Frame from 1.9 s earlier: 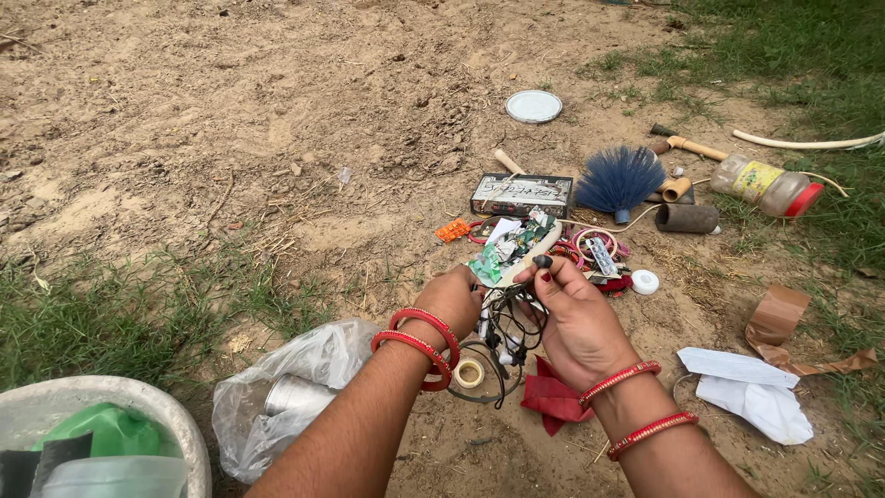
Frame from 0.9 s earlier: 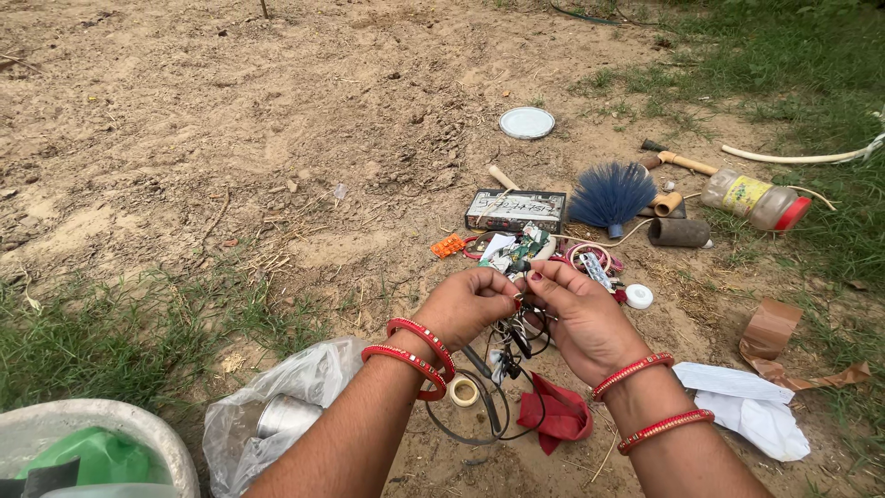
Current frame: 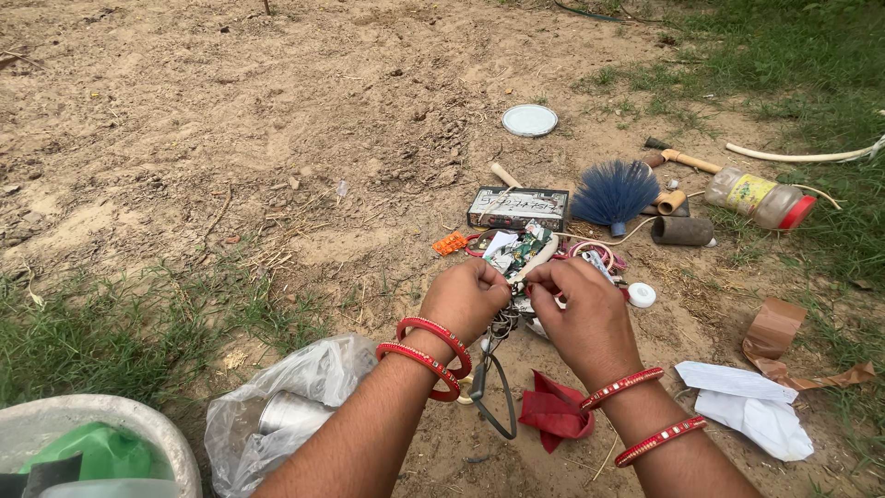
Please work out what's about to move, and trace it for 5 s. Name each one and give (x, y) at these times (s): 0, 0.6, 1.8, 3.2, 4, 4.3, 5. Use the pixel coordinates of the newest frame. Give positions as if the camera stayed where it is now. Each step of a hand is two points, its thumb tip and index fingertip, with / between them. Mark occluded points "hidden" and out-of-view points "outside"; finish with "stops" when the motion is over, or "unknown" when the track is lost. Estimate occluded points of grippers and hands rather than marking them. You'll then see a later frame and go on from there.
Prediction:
tangled bunch of earphones: (502, 329) (514, 311) (511, 348) (507, 325) (514, 325) (521, 326) (512, 342)
left hand: (502, 292)/(498, 291) (500, 286)/(494, 285) (509, 321)/(506, 310) (499, 292)/(506, 279) (514, 290)/(516, 280) (514, 296)/(514, 287) (500, 294)/(498, 289)
right hand: (535, 291)/(534, 276) (539, 285)/(540, 285) (530, 311)/(540, 307) (529, 301)/(514, 285) (532, 283)/(524, 270) (540, 285)/(530, 272) (519, 311)/(507, 295)

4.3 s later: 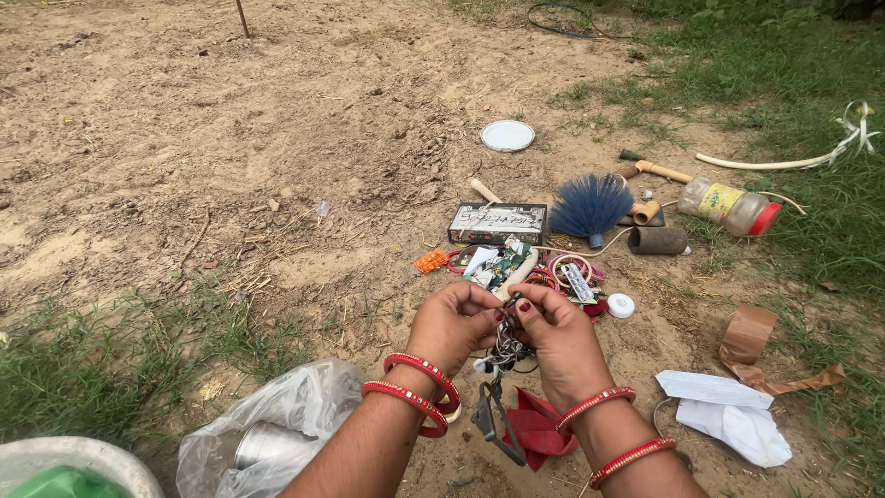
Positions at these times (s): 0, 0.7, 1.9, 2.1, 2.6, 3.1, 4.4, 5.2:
tangled bunch of earphones: (503, 346) (496, 362) (490, 382) (493, 378) (512, 348) (488, 346) (494, 330) (454, 289)
left hand: (496, 315)/(495, 306) (482, 313)/(480, 309) (487, 345)/(484, 341) (498, 342)/(485, 328) (487, 331)/(488, 318) (492, 297)/(488, 294) (513, 335)/(462, 268) (403, 239)/(417, 241)
right hand: (521, 304)/(511, 291) (501, 330)/(489, 315) (493, 353)/(503, 321) (511, 334)/(521, 319) (538, 312)/(535, 302) (507, 324)/(506, 296) (487, 248)/(484, 267) (486, 258)/(448, 245)

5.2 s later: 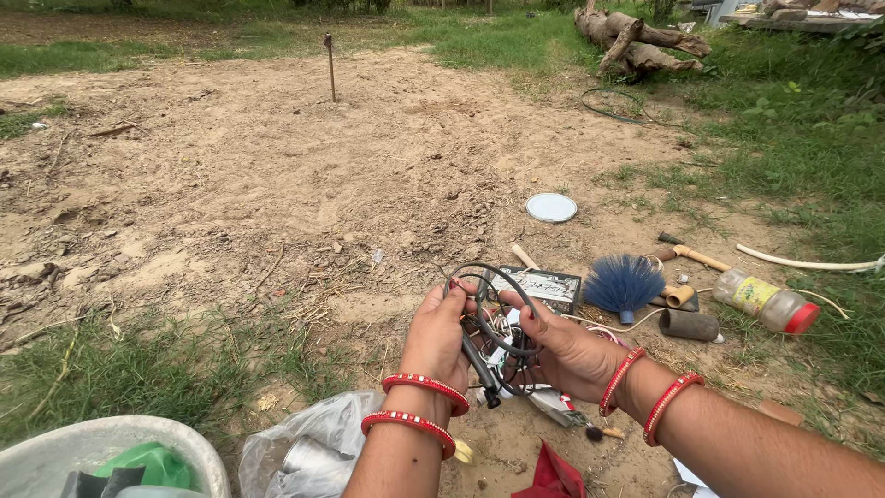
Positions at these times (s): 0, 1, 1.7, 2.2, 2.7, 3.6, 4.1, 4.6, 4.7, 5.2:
tangled bunch of earphones: (498, 335) (489, 423) (457, 447) (462, 422) (471, 457) (491, 449) (484, 448) (484, 450) (486, 448) (482, 439)
left hand: (458, 286)/(470, 289) (503, 340)/(507, 321) (436, 309)/(443, 317) (433, 293)/(430, 273) (503, 325)/(523, 320) (483, 305)/(491, 306) (476, 311)/(485, 314) (478, 304)/(498, 307) (482, 300)/(497, 299) (476, 296)/(485, 279)
right hand: (530, 310)/(496, 296) (508, 325)/(511, 325) (550, 289)/(557, 292) (517, 394)/(506, 385) (521, 302)/(523, 294) (515, 307)/(508, 317) (498, 332)/(489, 302) (529, 306)/(517, 298) (521, 351)/(513, 341) (501, 381)/(486, 360)

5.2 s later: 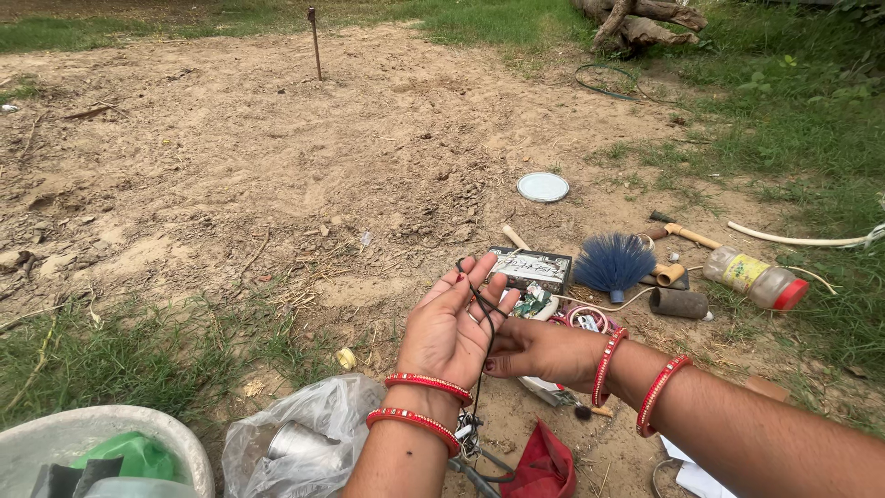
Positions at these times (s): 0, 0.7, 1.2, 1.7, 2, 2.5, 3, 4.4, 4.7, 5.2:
tangled bunch of earphones: (469, 422) (579, 372) (537, 382) (473, 383) (480, 363) (500, 370) (505, 379) (538, 364) (491, 355) (460, 351)
left hand: (462, 278)/(472, 261) (447, 300)/(456, 310) (493, 338)/(502, 342) (438, 285)/(441, 273) (444, 284)/(454, 273) (443, 283)/(451, 273) (445, 266)/(450, 257) (502, 383)/(506, 392) (470, 321)/(487, 336) (449, 308)/(454, 317)
right hand: (488, 363)/(473, 342) (540, 323)/(557, 336) (493, 314)/(503, 332) (478, 383)/(478, 363) (470, 396)/(450, 351) (492, 348)/(479, 340) (501, 363)/(490, 362) (524, 362)/(521, 351) (487, 375)/(500, 338) (486, 381)/(492, 368)

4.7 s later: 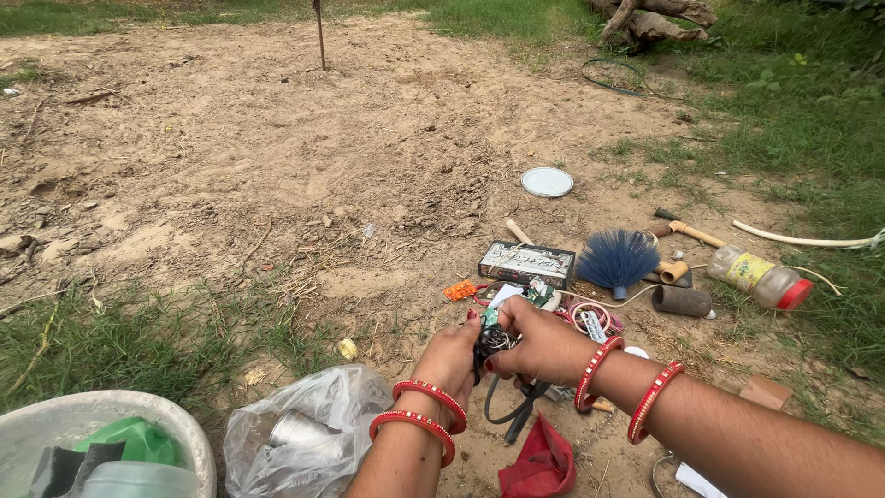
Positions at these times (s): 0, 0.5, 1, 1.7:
tangled bunch of earphones: (495, 349) (464, 344) (445, 343) (418, 336)
left hand: (474, 314)/(490, 330) (454, 301)/(458, 310) (432, 293)/(453, 291) (400, 286)/(434, 286)
right hand: (491, 368)/(504, 332) (489, 375)/(496, 362) (522, 391)/(502, 378) (578, 307)/(587, 342)

